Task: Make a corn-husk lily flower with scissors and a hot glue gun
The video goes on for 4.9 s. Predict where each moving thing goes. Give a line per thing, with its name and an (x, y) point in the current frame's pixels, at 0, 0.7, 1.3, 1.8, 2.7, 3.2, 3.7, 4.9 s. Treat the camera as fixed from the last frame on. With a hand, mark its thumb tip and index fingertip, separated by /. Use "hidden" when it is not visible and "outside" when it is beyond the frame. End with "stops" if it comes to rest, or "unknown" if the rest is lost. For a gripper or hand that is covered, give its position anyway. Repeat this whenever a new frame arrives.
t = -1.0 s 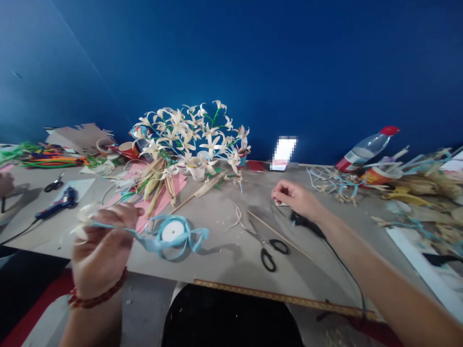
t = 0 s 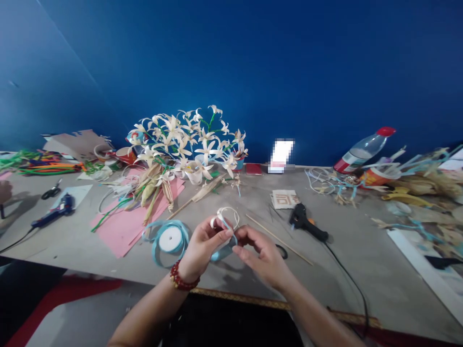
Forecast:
small corn-husk lily flower: (223, 221) (231, 220) (236, 221) (243, 223) (244, 225) (224, 234) (224, 232) (224, 238)
black-handled scissors: (279, 251) (279, 251) (279, 251) (279, 251) (279, 251) (266, 254) (274, 251) (250, 292)
left hand: (233, 230)/(227, 231) (238, 231)/(233, 232) (242, 232)/(238, 234) (242, 234)/(241, 235) (245, 250)/(243, 252) (230, 251)/(229, 254) (230, 252)/(233, 256) (234, 259)/(232, 265)
right hand: (234, 246)/(237, 246) (240, 233)/(242, 245) (243, 230)/(242, 237) (241, 232)/(242, 232) (244, 230)/(248, 232) (272, 259)/(274, 252) (283, 260)/(283, 258) (241, 283)/(252, 300)

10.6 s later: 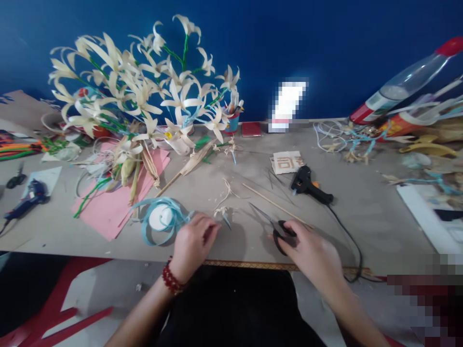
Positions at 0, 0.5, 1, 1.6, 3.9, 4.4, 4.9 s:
small corn-husk lily flower: (223, 213) (227, 207) (245, 204) (257, 211) (233, 152) stops
black-handled scissors: (278, 228) (276, 230) (275, 241) (280, 282) stops
left hand: (215, 226)/(216, 229) (231, 221)/(227, 224) (231, 217)/(234, 221) (247, 222)/(249, 230) unknown
right hand: (274, 234)/(283, 229) (271, 232)/(282, 233) (265, 228)/(269, 228) (251, 219)/(257, 221) (215, 291)/(210, 271) (217, 288)/(216, 269) (227, 277)/(222, 270)

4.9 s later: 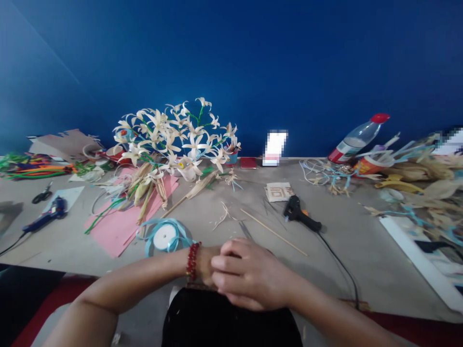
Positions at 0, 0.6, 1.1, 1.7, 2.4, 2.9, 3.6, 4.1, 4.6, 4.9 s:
thin curled husk scrap: (223, 214) (215, 205) hidden hidden hidden hidden hidden hidden hidden hidden
right hand: (224, 286)/(220, 280) (265, 231)/(263, 232) (244, 240)/(241, 228) (263, 236)/(261, 232) (258, 241)/(256, 233) (207, 277)/(203, 257) (266, 228)/(257, 220) (254, 260)/(245, 247) (281, 265)/(268, 249) (285, 255)/(277, 243)

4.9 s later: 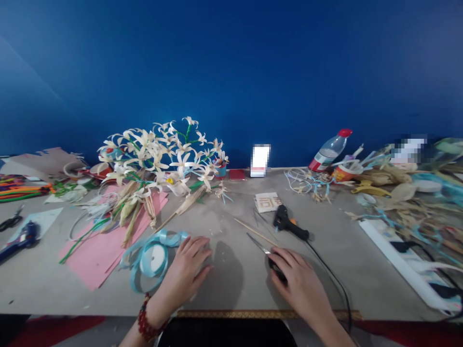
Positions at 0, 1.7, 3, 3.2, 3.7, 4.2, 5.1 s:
thin floral wire: hidden hidden hidden hidden hidden (242, 184) (238, 227)
long dried corn husk piece: (190, 200) (160, 209) (156, 207) stops
left hand: (208, 265)/(214, 255) (149, 217)/(151, 219) (236, 245)/(239, 247) (231, 258)/(240, 237) (211, 250)/(219, 249) (212, 258)/(219, 256) (242, 229)/(238, 235)
right hand: (276, 268)/(267, 256) (241, 265)/(235, 263) (200, 277)/(190, 256) (239, 212)/(235, 208) (237, 194)/(237, 190) (240, 187)/(239, 185) (239, 213)/(241, 217)

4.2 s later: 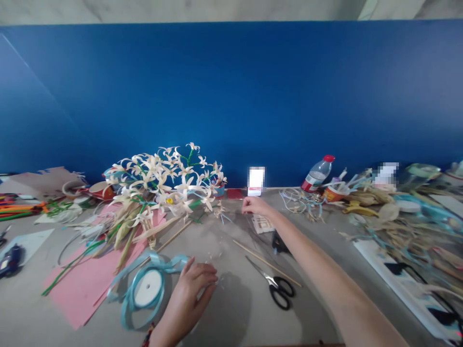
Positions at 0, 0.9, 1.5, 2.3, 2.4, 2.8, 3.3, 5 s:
thin floral wire: (240, 204) (238, 250) (236, 258) (240, 260) (238, 261) (240, 265) (243, 257) (272, 164)
left hand: (212, 285)/(220, 283) (243, 252)/(239, 259) (231, 269)/(227, 277) (237, 266)/(237, 281) (235, 270)/(233, 286) (218, 260)/(218, 276) (241, 266)/(239, 277) unknown
right hand: (238, 207)/(237, 205) (239, 236)/(242, 240) (245, 236)/(247, 242) (251, 239)/(251, 244) (250, 240)/(251, 244) (256, 234)/(257, 237) (253, 232)/(254, 236) (271, 170)/(272, 170)

